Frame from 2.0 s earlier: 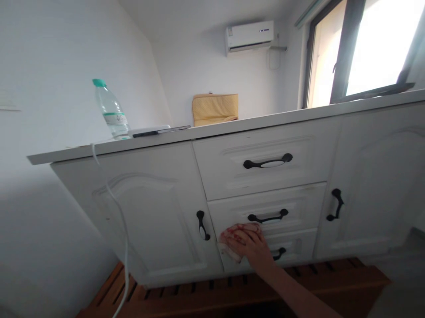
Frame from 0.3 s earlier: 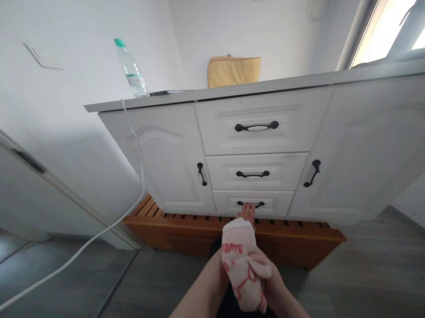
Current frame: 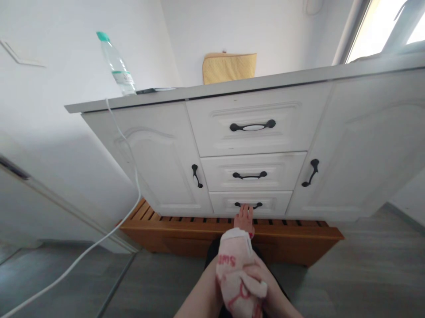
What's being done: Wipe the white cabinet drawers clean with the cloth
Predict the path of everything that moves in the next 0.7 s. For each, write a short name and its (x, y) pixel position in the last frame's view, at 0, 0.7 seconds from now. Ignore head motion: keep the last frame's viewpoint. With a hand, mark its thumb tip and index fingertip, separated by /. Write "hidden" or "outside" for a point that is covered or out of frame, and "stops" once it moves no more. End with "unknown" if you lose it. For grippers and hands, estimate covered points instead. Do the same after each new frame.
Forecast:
pink patterned cloth: (236, 269) (234, 259)

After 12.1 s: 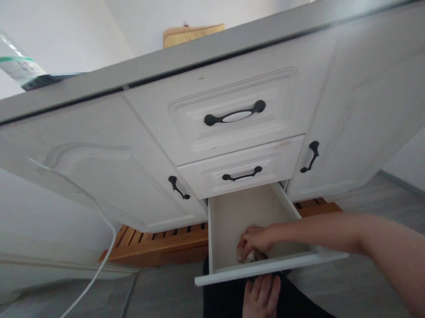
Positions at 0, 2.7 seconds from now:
pink patterned cloth: (250, 253) (214, 204)
white drawer with black handle: (259, 245) (246, 205)
left hand: (268, 290)/(277, 279) (223, 262)/(220, 252)
right hand: (260, 250)/(245, 251) (207, 212)/(200, 208)

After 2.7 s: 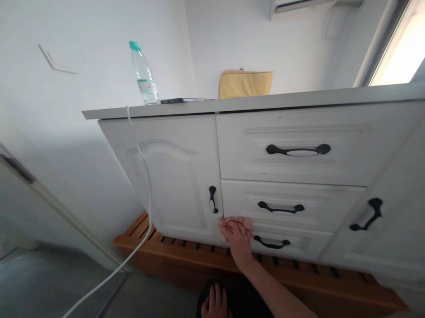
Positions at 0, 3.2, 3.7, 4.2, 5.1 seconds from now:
pink patterned cloth: (236, 227) hidden hidden outside outside

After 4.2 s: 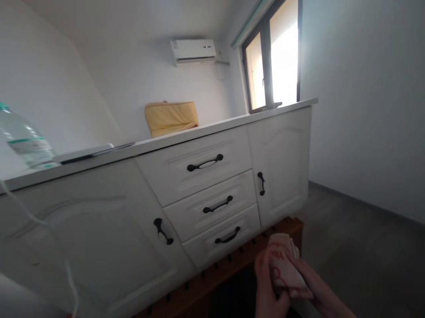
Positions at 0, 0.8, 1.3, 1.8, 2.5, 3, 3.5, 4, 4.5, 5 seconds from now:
pink patterned cloth: (285, 262) (277, 241) (285, 243) (274, 247) (277, 249) (274, 258) (280, 270) (284, 272) (290, 283) (287, 272)
left hand: (286, 297)/(269, 253) (265, 239)/(268, 233) (291, 273)/(288, 249) (266, 247)/(265, 242) (256, 236)/(272, 235) (264, 239)/(270, 237) (261, 241)/(277, 243) (270, 240)/(279, 246) (270, 250)/(281, 248) (290, 278)/(282, 258)

